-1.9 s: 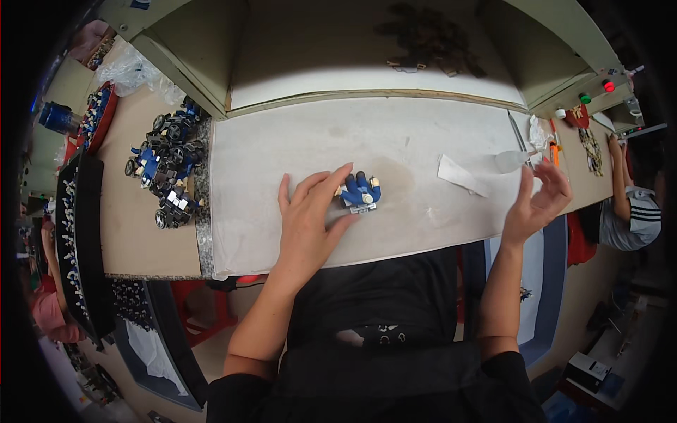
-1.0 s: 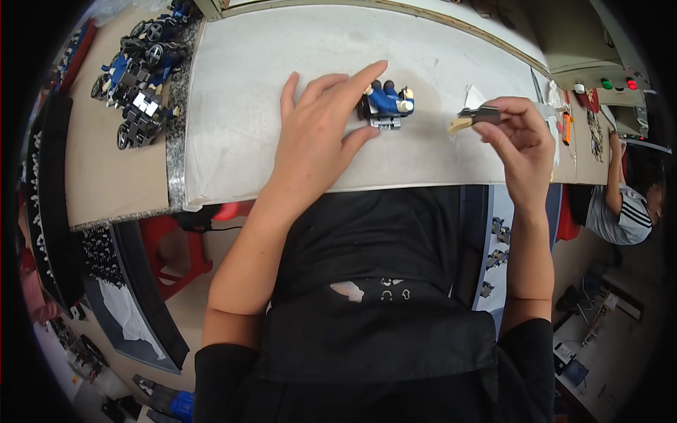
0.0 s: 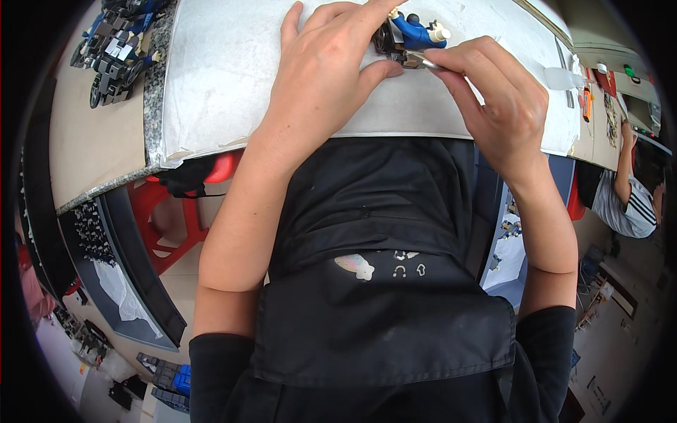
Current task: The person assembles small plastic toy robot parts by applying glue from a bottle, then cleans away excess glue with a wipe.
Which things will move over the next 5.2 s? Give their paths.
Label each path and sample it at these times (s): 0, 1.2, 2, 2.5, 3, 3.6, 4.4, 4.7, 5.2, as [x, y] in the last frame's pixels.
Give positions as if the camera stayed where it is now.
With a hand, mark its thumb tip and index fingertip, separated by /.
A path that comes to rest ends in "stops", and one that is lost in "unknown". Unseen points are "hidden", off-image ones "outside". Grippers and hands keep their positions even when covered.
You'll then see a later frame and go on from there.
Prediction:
blue-suited wheelchair toy figure: hidden [403, 37] [454, 80] [461, 99] [481, 129] [447, 208] [399, 254] [402, 245] [388, 239]
gray and tan plastic backrest: [422, 61] [410, 55] [451, 73] [455, 84] [500, 128] [463, 217] [411, 263] [416, 253] [402, 234]
right hand: [441, 68]/[432, 52] [433, 61]/[424, 47] [453, 111]/[496, 50] [449, 120]/[485, 63] [457, 163]/[525, 106] [465, 236]/[471, 184] [397, 273]/[418, 251] [405, 267]/[426, 230] [395, 263]/[417, 208]

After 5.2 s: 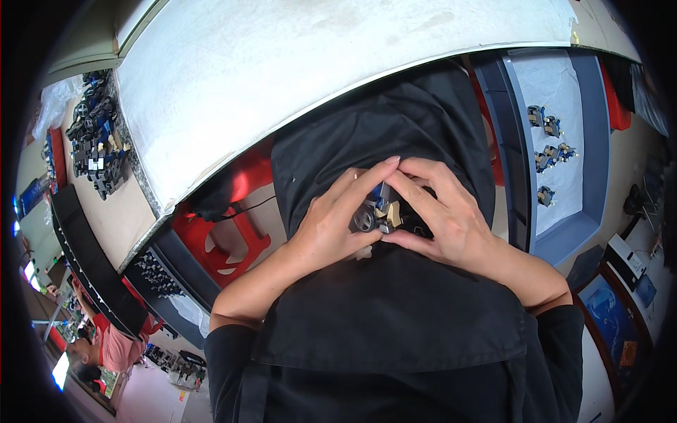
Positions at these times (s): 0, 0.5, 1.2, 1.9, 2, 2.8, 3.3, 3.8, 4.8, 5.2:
blue-suited wheelchair toy figure: [377, 210] [373, 209] [370, 211] [371, 196] [378, 199] [391, 214] [390, 214] [386, 199] [357, 177] [366, 175]
gray and tan plastic backrest: [391, 201] [386, 198] [382, 195] [383, 184] [391, 190] [407, 210] [406, 208] [401, 189] [365, 159] [373, 159]
left hand: [377, 228]/[393, 161] [381, 222]/[379, 157] [379, 225]/[377, 166] [384, 221]/[361, 152] [385, 236]/[373, 164] [380, 238]/[411, 199] [383, 236]/[405, 192] [384, 235]/[396, 161] [369, 224]/[329, 130] [387, 216]/[352, 126]
right hand: [396, 233]/[387, 171] [390, 232]/[385, 177] [390, 230]/[390, 180] [389, 229]/[384, 143] [401, 217]/[399, 133] [400, 229]/[415, 199] [399, 235]/[416, 198] [389, 210]/[401, 188] [375, 206]/[352, 158] [381, 200]/[357, 155]

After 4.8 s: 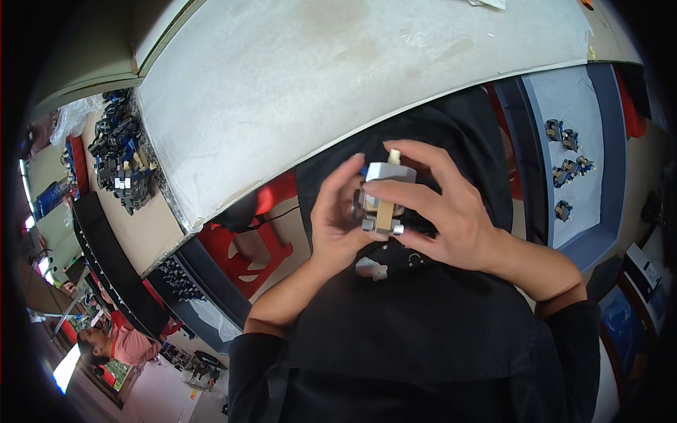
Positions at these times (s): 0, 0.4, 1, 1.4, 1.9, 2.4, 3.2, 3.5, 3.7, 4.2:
blue-suited wheelchair toy figure: [380, 199] [389, 197] [402, 214] [409, 220] [414, 222] [447, 225] [561, 158] stops
gray and tan plastic backrest: [388, 185] [396, 187] [418, 211] [423, 215] [431, 214] [477, 228] hidden hidden hidden hidden
blue-suited wheelchair toy figure: [133, 190] [133, 190] [133, 190] [133, 190] [133, 190] [133, 190] [133, 190] [147, 162] [140, 190] [155, 166]
left hand: [390, 247]/[354, 155] [407, 240]/[376, 154] [404, 245]/[415, 181] [406, 248]/[426, 190] [409, 249]/[434, 192] [438, 255]/[490, 196] [142, 195]/[107, 187] [161, 170]/[122, 158] [148, 194]/[116, 191] [161, 163]/[128, 164]
right hand: [396, 229]/[376, 187] [403, 224]/[381, 185] [423, 227]/[411, 165] [416, 236]/[427, 201] [425, 234]/[432, 204] [473, 241]/[476, 210] [580, 133]/[587, 129] [526, 158]/[524, 114] unknown

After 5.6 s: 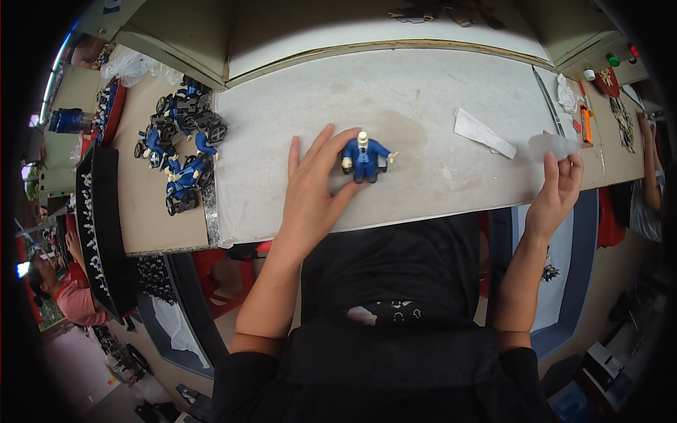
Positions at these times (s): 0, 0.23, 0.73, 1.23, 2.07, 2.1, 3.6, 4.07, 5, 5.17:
blue-suited wheelchair toy figure: [365, 158] [367, 153] [367, 153] [379, 146] [395, 155] stops
translucent glue bottle: [551, 147] [533, 178] [507, 186] [511, 192] [450, 217] [450, 218] [446, 216] [453, 216] [444, 219] [444, 219]
left hand: [361, 185]/[358, 133] [384, 178]/[352, 117] [372, 182]/[370, 124] [379, 180]/[361, 119] [378, 182]/[390, 136] [380, 183]/[395, 136] [376, 181]/[382, 135] stops
right hand: [548, 154]/[559, 143] [529, 186]/[543, 168] [503, 194]/[518, 172] [501, 201]/[521, 182] [426, 229]/[464, 212] [426, 229]/[463, 212] [420, 228]/[456, 210] [428, 227]/[466, 211] [419, 230]/[457, 213] [419, 231]/[457, 214]

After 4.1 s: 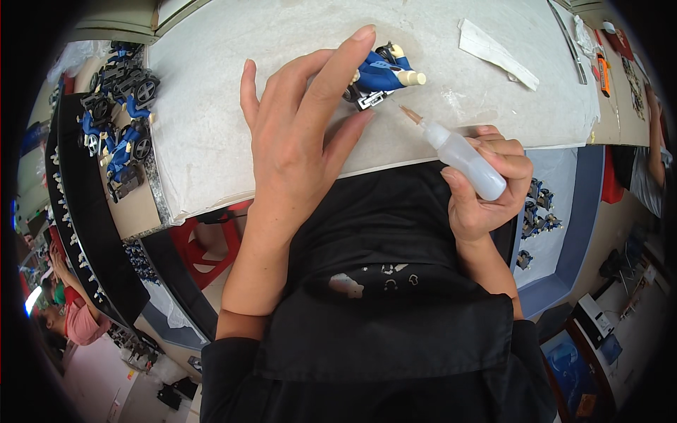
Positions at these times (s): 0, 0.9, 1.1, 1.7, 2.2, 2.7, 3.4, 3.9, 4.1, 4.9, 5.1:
blue-suited wheelchair toy figure: [381, 76] [381, 77] [381, 77] [376, 76] [372, 72] [369, 83] [360, 83] [345, 68] [387, 80] [364, 56] [368, 61]
translucent glue bottle: [467, 162] [454, 164] [453, 166] [456, 165] [462, 163] [456, 168] [578, 73] [574, 61] stops
gray and tan plastic backrest: hidden hidden hidden hidden hidden hidden hidden hidden hidden [461, 55] [413, 90]
left hand: [358, 116]/[359, 46] [355, 116]/[357, 41] [358, 115]/[363, 40] [366, 117]/[386, 57] [361, 114]/[354, 38] [357, 121]/[347, 52] [350, 120]/[335, 39] [349, 104]/[330, 30] [378, 113]/[362, 39] [359, 97]/[346, 19] [364, 98]/[352, 20]
right hand: [429, 174]/[482, 156] [417, 177]/[471, 158] [417, 178]/[470, 159] [418, 177]/[471, 157] [422, 173]/[474, 155] [420, 176]/[470, 160] [573, 77]/[594, 77] outside outside [477, 56]/[482, 38] [437, 93]/[439, 81]

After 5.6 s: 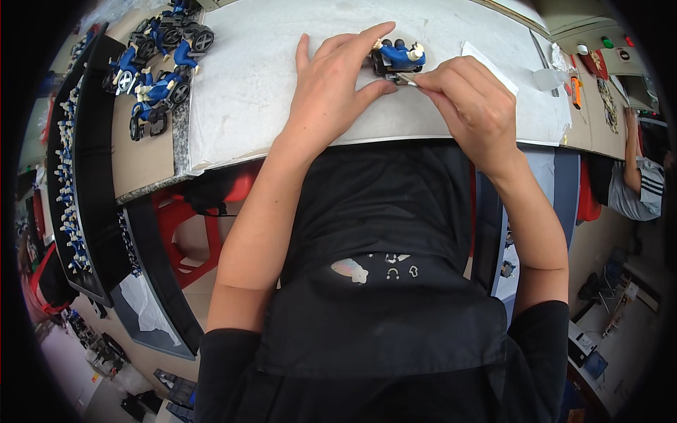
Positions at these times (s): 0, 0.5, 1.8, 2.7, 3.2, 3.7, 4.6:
blue-suited wheelchair toy figure: [398, 59] [399, 60] [397, 59] [399, 61] [432, 108] [424, 117] [434, 126]
gray and tan plastic backrest: [405, 79] hidden [403, 74] [400, 58] [427, 95] [419, 104] [427, 110]
left hand: [390, 88]/[394, 30] [393, 86]/[394, 33] [405, 81]/[394, 49] [417, 81]/[413, 52] [433, 93]/[432, 76] [422, 103]/[424, 88] [440, 115]/[427, 66]

